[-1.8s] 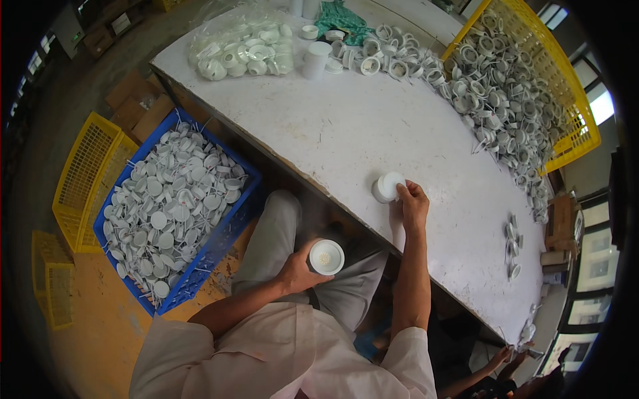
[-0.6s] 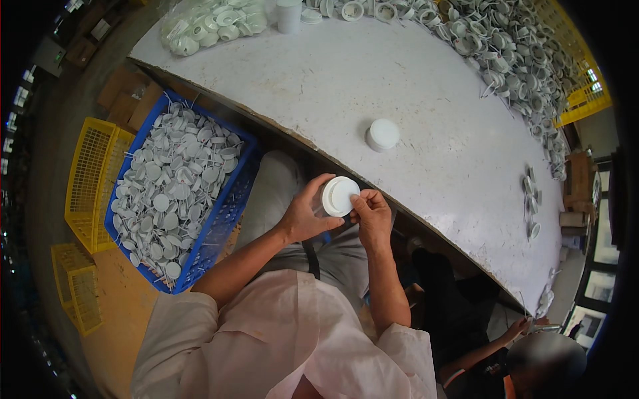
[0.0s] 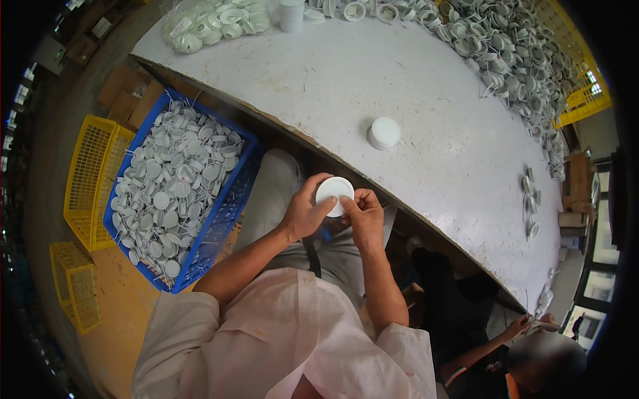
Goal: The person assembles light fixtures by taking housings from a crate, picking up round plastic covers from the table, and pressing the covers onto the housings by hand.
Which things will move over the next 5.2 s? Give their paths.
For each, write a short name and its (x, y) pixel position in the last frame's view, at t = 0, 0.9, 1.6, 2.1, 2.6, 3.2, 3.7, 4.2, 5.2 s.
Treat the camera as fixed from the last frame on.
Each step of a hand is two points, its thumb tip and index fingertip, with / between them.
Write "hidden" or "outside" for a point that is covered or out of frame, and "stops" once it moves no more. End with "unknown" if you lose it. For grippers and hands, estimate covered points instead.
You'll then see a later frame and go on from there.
white round light housing: (334, 197) (317, 197) hidden hidden hidden hidden hidden hidden hidden
white round plastic cover: (335, 196) (317, 196) hidden hidden hidden hidden hidden hidden hidden
white round light housing: hidden hidden hidden (483, 184) (480, 197) (369, 245) (332, 226) (329, 226) (345, 198)
white round plastic cover: (386, 131) (386, 131) (386, 131) (386, 131) (386, 131) (386, 131) (386, 131) (391, 133) (361, 198)
left hand: (332, 201)/(329, 180) (317, 197)/(313, 178) (158, 183)/(163, 184) (199, 199)/(203, 200) (278, 204)/(280, 196) (353, 264)/(369, 223) (329, 250)/(328, 209) (329, 250)/(325, 209) (342, 224)/(338, 180)
right hand: (344, 197)/(351, 197) (325, 195)/(334, 202) (344, 200)/(345, 199) (453, 196)/(475, 193) (465, 196)/(494, 196) (357, 272)/(377, 219) (394, 143)/(407, 136) (407, 136)/(408, 141) (366, 200)/(366, 195)

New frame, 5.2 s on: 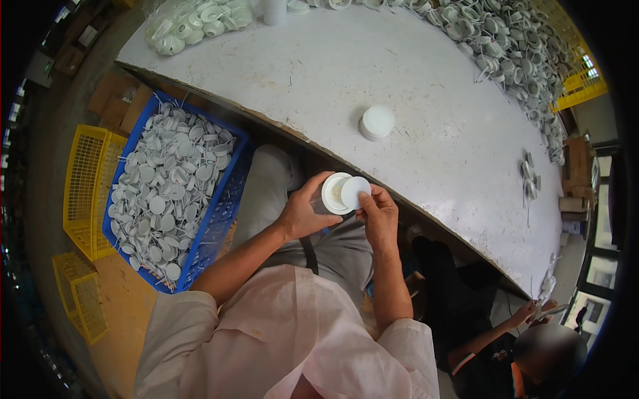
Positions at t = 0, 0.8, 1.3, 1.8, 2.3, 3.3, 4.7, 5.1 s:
white round light housing: (338, 194) (334, 197) (334, 198) (281, 177) hidden hidden hidden hidden
white round plastic cover: (355, 193) (335, 195) (334, 198) (282, 177) hidden hidden hidden hidden
white round light housing: hidden hidden hidden hidden (502, 191) (449, 231) (332, 202) (336, 196)
white round plastic cover: (378, 121) (378, 121) (378, 121) (378, 121) (378, 121) (378, 121) (400, 133) (391, 164)
left hand: (338, 220)/(331, 174) (330, 200)/(327, 179) (329, 200)/(328, 180) (277, 172)/(274, 161) (147, 191)/(151, 190) (325, 242)/(339, 220) (332, 222)/(324, 181) (336, 218)/(328, 174)
right hand: (361, 194)/(361, 189) (338, 198)/(348, 190) (337, 198)/(350, 199) (334, 188)/(337, 185) (398, 183)/(399, 182) (423, 231)/(463, 214) (405, 134)/(402, 139) (394, 169)/(390, 168)

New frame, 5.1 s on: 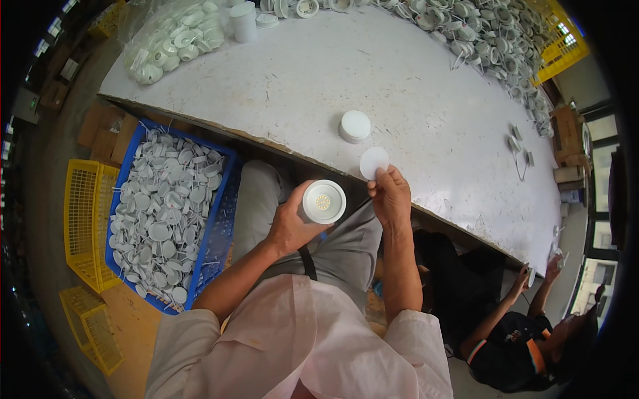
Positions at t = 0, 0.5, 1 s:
white round plastic cover: (374, 163) (339, 195) (331, 198)
right hand: (380, 168)/(375, 167) (343, 197)/(341, 187) (334, 201)/(337, 188)

